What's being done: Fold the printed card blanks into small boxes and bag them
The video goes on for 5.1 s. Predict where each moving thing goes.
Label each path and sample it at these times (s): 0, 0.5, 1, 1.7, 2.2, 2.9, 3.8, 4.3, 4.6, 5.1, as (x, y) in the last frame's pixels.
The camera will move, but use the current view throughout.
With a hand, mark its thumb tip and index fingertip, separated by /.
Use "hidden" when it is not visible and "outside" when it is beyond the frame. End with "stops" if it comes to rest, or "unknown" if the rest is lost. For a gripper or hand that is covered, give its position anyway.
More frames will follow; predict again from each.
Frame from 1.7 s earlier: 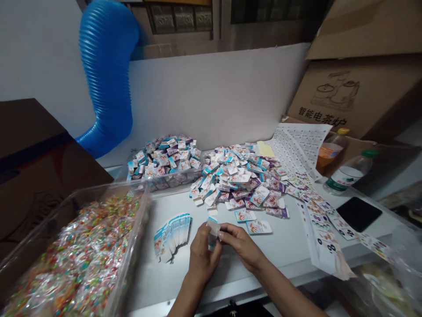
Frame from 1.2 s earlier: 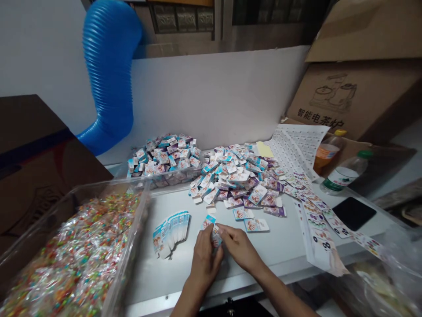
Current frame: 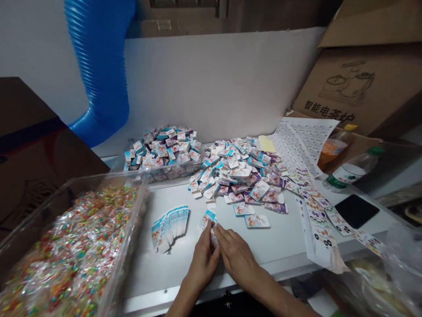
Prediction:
fanned stack of blue and white card blanks: (170, 227) (170, 227) (170, 227) (170, 227) (170, 227) (170, 227) (170, 227) (175, 221) (200, 221) (205, 229)
blue and white card box blank: (207, 217) (209, 218) (224, 232) (226, 230) (223, 224) (224, 231) (218, 220) hidden hidden hidden
left hand: (219, 246)/(211, 221) (208, 228)/(210, 219) (219, 239)/(219, 219) (223, 243)/(225, 220) (220, 234)/(221, 220) (221, 238)/(221, 222) (218, 239)/(208, 218) (181, 225)/(171, 215) (207, 234)/(202, 216) (198, 237)/(190, 219)
right hand: (224, 247)/(211, 229) (227, 211)/(221, 207) (225, 225)/(224, 232) (230, 225)/(223, 219) (226, 228)/(219, 220) (227, 229)/(220, 219) (226, 207)/(221, 198) (192, 239)/(194, 209) (210, 241)/(207, 220) (218, 227)/(215, 212)

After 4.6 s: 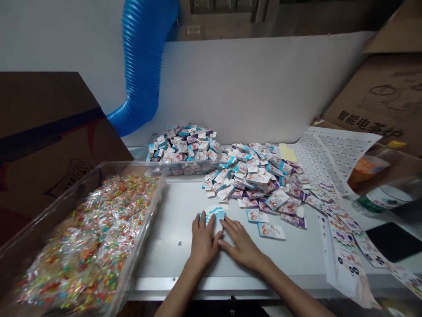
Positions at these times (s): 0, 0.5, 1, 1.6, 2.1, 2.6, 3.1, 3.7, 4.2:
fanned stack of blue and white card blanks: (214, 218) (222, 226) (225, 224) (235, 224) stops
blue and white card box blank: hidden hidden hidden (210, 218) (214, 224) (229, 230) (232, 234) (234, 225) (234, 227)
left hand: (219, 234)/(215, 215) (210, 235)/(204, 216) (213, 241)/(223, 224) (217, 243)/(222, 228) (213, 235)/(211, 217) (228, 238)/(225, 217) (225, 245)/(234, 227) (232, 236)/(228, 216) (232, 242)/(234, 222)
right hand: (221, 241)/(220, 220) (230, 228)/(228, 213) (225, 223)/(223, 212) (229, 231)/(224, 222) (232, 232)/(227, 224) (231, 225)/(233, 236) (237, 234)/(230, 230) (241, 229)/(234, 222) (237, 233)/(230, 219)

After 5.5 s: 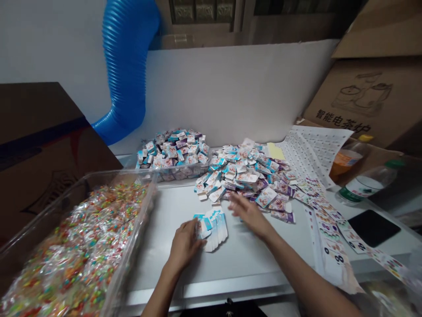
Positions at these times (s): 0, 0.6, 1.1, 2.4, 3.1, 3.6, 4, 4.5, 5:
blue and white card box blank: (203, 228) (221, 230) (223, 226) (221, 224) hidden hidden hidden hidden hidden
blue and white card box blank: hidden hidden hidden hidden (199, 225) (207, 222) (222, 228) (225, 228) (222, 220)
left hand: (202, 239)/(198, 218) (215, 240)/(216, 218) (219, 241)/(222, 220) (218, 235)/(218, 218) (203, 226)/(191, 216) (206, 229)/(202, 211) (215, 235)/(218, 215) (219, 240)/(224, 224) (221, 231)/(222, 218)
right hand: (235, 202)/(232, 191) (224, 226)/(222, 233) (227, 222)/(221, 215) (227, 238)/(220, 218) (240, 183)/(241, 173) (222, 223)/(210, 212) (221, 220)/(220, 227) (228, 226)/(219, 222) (228, 225)/(221, 215)

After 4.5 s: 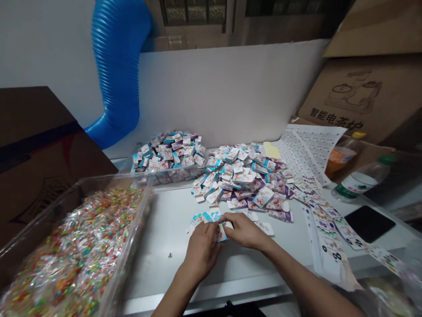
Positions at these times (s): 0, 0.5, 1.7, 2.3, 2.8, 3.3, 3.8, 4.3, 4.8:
blue and white card box blank: hidden hidden hidden (204, 217) (211, 235) (219, 227) (220, 223) (219, 223) (217, 224)
left hand: (217, 243)/(222, 227) (218, 234)/(219, 220) (213, 239)/(206, 219) (204, 224)/(206, 224) (212, 225)/(211, 228) (215, 238)/(214, 216) (218, 238)/(217, 217) (215, 237)/(219, 221) (214, 235)/(213, 218)
right hand: (225, 229)/(216, 224) (225, 227)/(218, 217) (227, 217)/(223, 205) (222, 230)/(210, 211) (218, 237)/(211, 228) (221, 224)/(222, 233) (224, 222)/(217, 217) (221, 227)/(215, 217) (221, 235)/(214, 217)

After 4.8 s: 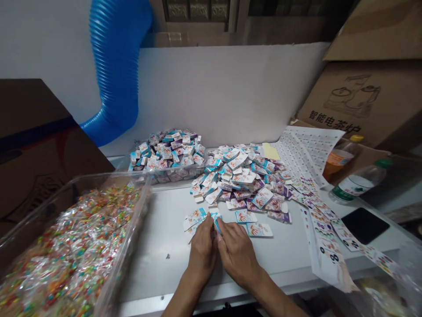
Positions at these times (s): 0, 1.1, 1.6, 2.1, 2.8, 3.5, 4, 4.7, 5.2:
blue and white card box blank: hidden (214, 223) (220, 227) (219, 223) (219, 226) (215, 230) (216, 191) hidden hidden
blue and white card box blank: hidden hidden hidden hidden hidden hidden (198, 225) (202, 225) (213, 225)
left hand: (213, 236)/(213, 219) (207, 223)/(211, 213) (214, 238)/(220, 223) (216, 233)/(217, 216) (214, 235)/(216, 219) (214, 240)/(213, 223) (206, 225)/(200, 212) (201, 214)/(198, 208) (210, 233)/(211, 212)
right hand: (221, 236)/(214, 218) (217, 216)/(214, 218) (223, 229)/(217, 229) (223, 226)/(216, 217) (223, 226)/(217, 215) (220, 236)/(214, 218) (230, 191)/(227, 185) (219, 222)/(205, 208) (218, 224)/(218, 231)

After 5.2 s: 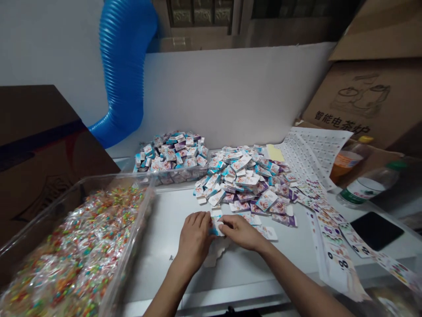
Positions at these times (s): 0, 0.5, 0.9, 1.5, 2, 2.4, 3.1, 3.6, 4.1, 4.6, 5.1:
blue and white card box blank: (216, 226) (223, 229) (220, 223) (220, 225) (218, 237) hidden hidden hidden hidden hidden hidden
blue and white card box blank: hidden hidden hidden hidden hidden (198, 229) (199, 228) (217, 226) (222, 236) (223, 229) (223, 225)
left hand: (213, 235)/(214, 214) (217, 241)/(224, 222) (218, 235)/(220, 221) (217, 236)/(219, 221) (219, 244)/(215, 222) (200, 230)/(193, 222) (203, 231)/(195, 216) (213, 238)/(215, 216) (217, 248)/(223, 227) (217, 242)/(225, 224) (218, 235)/(221, 222)
right hand: (220, 225)/(221, 233) (224, 226)/(219, 224) (225, 227)/(218, 219) (225, 233)/(219, 218) (226, 230)/(219, 217) (224, 209)/(221, 202) (218, 229)/(213, 217) (218, 224)/(218, 230) (223, 235)/(220, 236) (225, 227)/(220, 220) (224, 228)/(219, 220)

